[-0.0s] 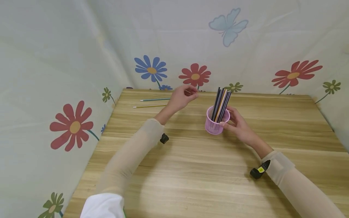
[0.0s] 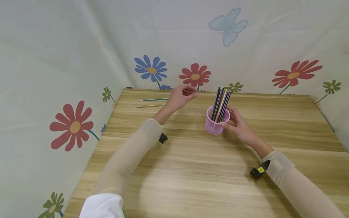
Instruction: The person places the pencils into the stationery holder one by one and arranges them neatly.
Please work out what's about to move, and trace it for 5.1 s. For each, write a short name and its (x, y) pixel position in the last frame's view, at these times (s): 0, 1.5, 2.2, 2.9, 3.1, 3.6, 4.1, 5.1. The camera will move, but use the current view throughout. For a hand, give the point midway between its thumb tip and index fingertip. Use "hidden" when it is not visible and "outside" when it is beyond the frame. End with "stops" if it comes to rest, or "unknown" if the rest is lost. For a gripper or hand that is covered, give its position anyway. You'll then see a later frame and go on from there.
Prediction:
yellow pencil: (152, 106) (152, 106) (151, 107) (150, 110) (151, 109) (161, 109) (174, 107) (198, 93)
left hand: (192, 94) (164, 102) (165, 106) (164, 105) (164, 104) (172, 99) (185, 97) (197, 81)

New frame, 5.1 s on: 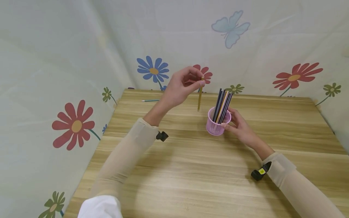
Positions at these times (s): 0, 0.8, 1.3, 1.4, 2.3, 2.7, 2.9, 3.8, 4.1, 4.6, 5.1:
yellow pencil: (201, 93) (214, 95) (217, 102) (217, 104) (220, 108) stops
left hand: (200, 81) (210, 77) (215, 84) (216, 87) (222, 90) (221, 90) (220, 91) (206, 94) (193, 96) (178, 96) (171, 96)

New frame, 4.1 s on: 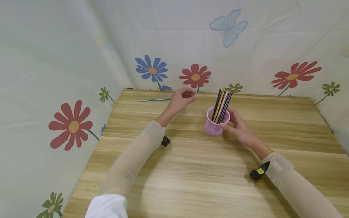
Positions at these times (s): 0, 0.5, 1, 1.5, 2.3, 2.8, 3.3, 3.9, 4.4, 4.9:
teal pencil: (158, 100) (158, 100) (158, 100) (158, 100) (158, 100) (155, 108) (156, 111) (161, 109) (178, 109) (194, 105)
left hand: (192, 96) (176, 96) (170, 96) (171, 97) (170, 104) (168, 106) (168, 109) (173, 105) (189, 102) (202, 98)

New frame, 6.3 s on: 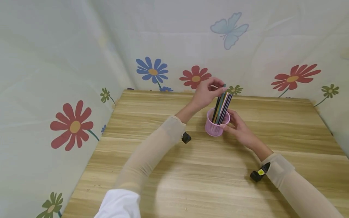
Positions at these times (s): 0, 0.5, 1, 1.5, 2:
left hand: (221, 88) (219, 93) (222, 94) (221, 94) (216, 95)

